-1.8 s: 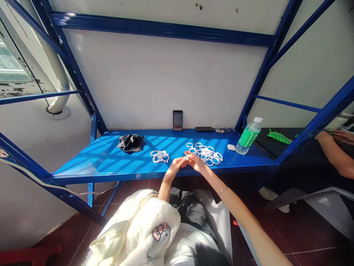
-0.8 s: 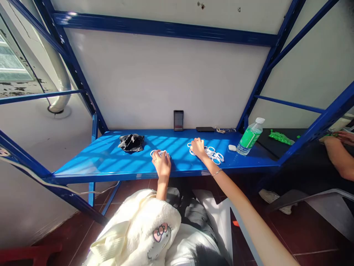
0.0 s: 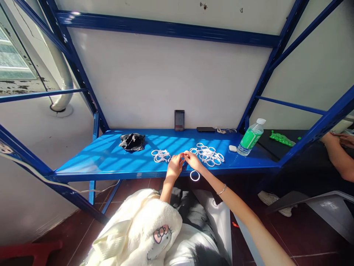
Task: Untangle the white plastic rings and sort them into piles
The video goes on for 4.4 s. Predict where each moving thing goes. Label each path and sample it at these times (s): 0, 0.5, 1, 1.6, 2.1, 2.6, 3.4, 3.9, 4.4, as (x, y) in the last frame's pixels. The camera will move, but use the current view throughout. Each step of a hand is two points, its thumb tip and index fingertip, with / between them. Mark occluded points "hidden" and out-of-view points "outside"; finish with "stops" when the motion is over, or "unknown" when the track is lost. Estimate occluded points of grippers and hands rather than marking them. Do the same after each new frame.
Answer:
white plastic ring: (195, 176) (202, 191) hidden hidden hidden (180, 155) (185, 161) stops
left hand: (182, 160)/(184, 155) (182, 159)/(184, 156) (182, 160)/(186, 159) (185, 162)/(188, 160) (185, 161)/(187, 159) (180, 154)/(181, 156) (186, 156)/(185, 164) (189, 157)/(195, 163) (186, 156)/(190, 165)
right hand: (182, 154)/(182, 158) (202, 185)/(201, 187) (208, 185)/(205, 187) (194, 175)/(189, 178) (194, 153)/(193, 155) (183, 161)/(179, 161) (185, 159)/(187, 162) (189, 155)/(195, 163) (191, 151)/(195, 161)

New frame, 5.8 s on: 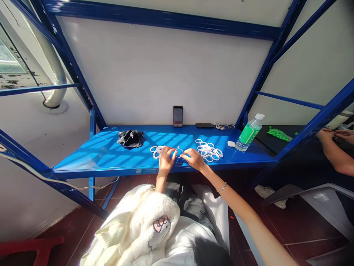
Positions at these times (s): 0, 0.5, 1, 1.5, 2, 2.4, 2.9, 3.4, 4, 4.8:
white plastic ring: (179, 153) (181, 154) (187, 158) (186, 156) (161, 144) hidden hidden hidden hidden hidden
white plastic ring: hidden hidden hidden hidden hidden (198, 141) (197, 138) (185, 148) (184, 149) (184, 152)
left hand: (177, 150)/(176, 151) (183, 154)/(181, 155) (187, 153)/(180, 163) (184, 151)/(178, 162) (164, 148)/(167, 151) (163, 150)/(165, 148) (164, 150)/(165, 146) (166, 150)/(167, 146) (168, 152)/(168, 147) (171, 151)/(170, 145)
right hand: (183, 155)/(180, 158) (182, 153)/(182, 152) (187, 154)/(193, 158) (189, 149)/(193, 157) (196, 145)/(194, 146) (198, 146)/(196, 146) (198, 145)/(193, 144) (188, 147)/(183, 150) (185, 153)/(182, 151) (185, 152)/(182, 149)

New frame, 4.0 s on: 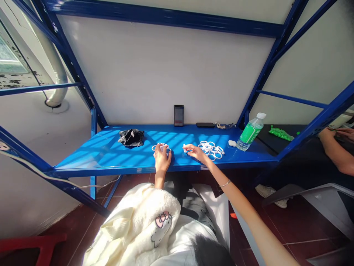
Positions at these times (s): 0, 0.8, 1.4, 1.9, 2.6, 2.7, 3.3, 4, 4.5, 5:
white plastic ring: (185, 148) (185, 151) (187, 157) (186, 158) (182, 154) (180, 153) (172, 152) hidden hidden hidden
white plastic ring: hidden hidden hidden hidden hidden hidden (205, 141) (199, 137) (184, 156) (184, 155)
left hand: (169, 151)/(168, 146) (172, 150)/(171, 144) (187, 154)/(185, 161) (188, 154)/(186, 159) (181, 149)/(178, 159) (180, 150)/(179, 158) (171, 152)/(173, 154) (175, 152)/(176, 151) (185, 153)/(184, 156) (185, 153)/(184, 154)
right hand: (186, 153)/(183, 150) (186, 151)/(183, 148) (185, 152)/(184, 152) (184, 152)/(182, 151) (184, 150)/(183, 149) (184, 150)/(182, 148) (204, 141)/(202, 141) (200, 139)/(198, 141) (183, 152)/(182, 151) (185, 150)/(184, 153)

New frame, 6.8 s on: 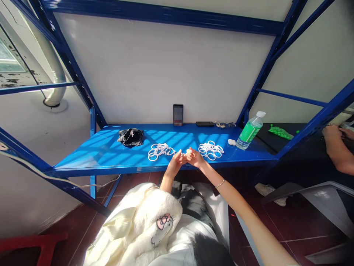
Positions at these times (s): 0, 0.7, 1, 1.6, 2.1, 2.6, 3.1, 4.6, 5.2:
white plastic ring: (184, 155) (167, 147) hidden hidden hidden hidden hidden hidden hidden
white plastic ring: hidden hidden (216, 147) (210, 140) (185, 152) (184, 155) (182, 155) hidden hidden
left hand: (180, 149)/(178, 162) (171, 150)/(174, 151) (170, 151)/(173, 151) (171, 152)/(173, 150) (184, 152)/(184, 152) (184, 152)/(184, 154) (180, 150)/(179, 157) (171, 151)/(174, 150) (172, 152)/(174, 150)
right hand: (187, 148)/(191, 157) (216, 145)/(216, 143) (218, 150)/(218, 149) (211, 140)/(210, 142) (186, 153)/(184, 151) (184, 151)/(185, 153) (182, 151)/(185, 155) unknown

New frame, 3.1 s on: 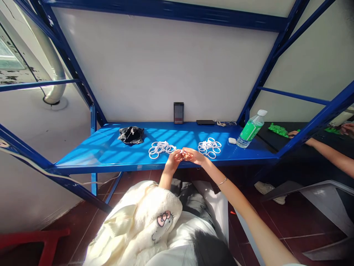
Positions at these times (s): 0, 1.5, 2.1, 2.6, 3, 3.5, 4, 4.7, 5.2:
white plastic ring: hidden hidden (215, 141) (199, 139) (181, 150) (183, 153) (183, 153) hidden hidden
left hand: (180, 149)/(180, 155) (172, 150)/(174, 148) (172, 150)/(174, 148) (178, 149)/(178, 148) (180, 148)/(181, 150) (182, 148)/(181, 156) (177, 146)/(176, 156) (172, 147)/(173, 150) (171, 148)/(172, 147)

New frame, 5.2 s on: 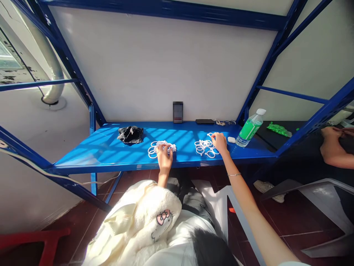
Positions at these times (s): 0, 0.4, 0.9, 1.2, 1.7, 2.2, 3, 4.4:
white plastic ring: (210, 135) (181, 149) (181, 152) (183, 151) (181, 149) (171, 146) hidden hidden
white plastic ring: hidden hidden hidden hidden hidden hidden (215, 147) (182, 154)
left hand: (171, 147)/(172, 147) (178, 147)/(178, 146) (182, 149)/(180, 153) unknown
right hand: (209, 136)/(209, 139) (185, 148)/(185, 150) (180, 151)/(184, 154) (181, 148)/(189, 155) (183, 145)/(186, 153) (207, 137)/(203, 138) (216, 149)/(218, 150) (181, 151)/(184, 154)

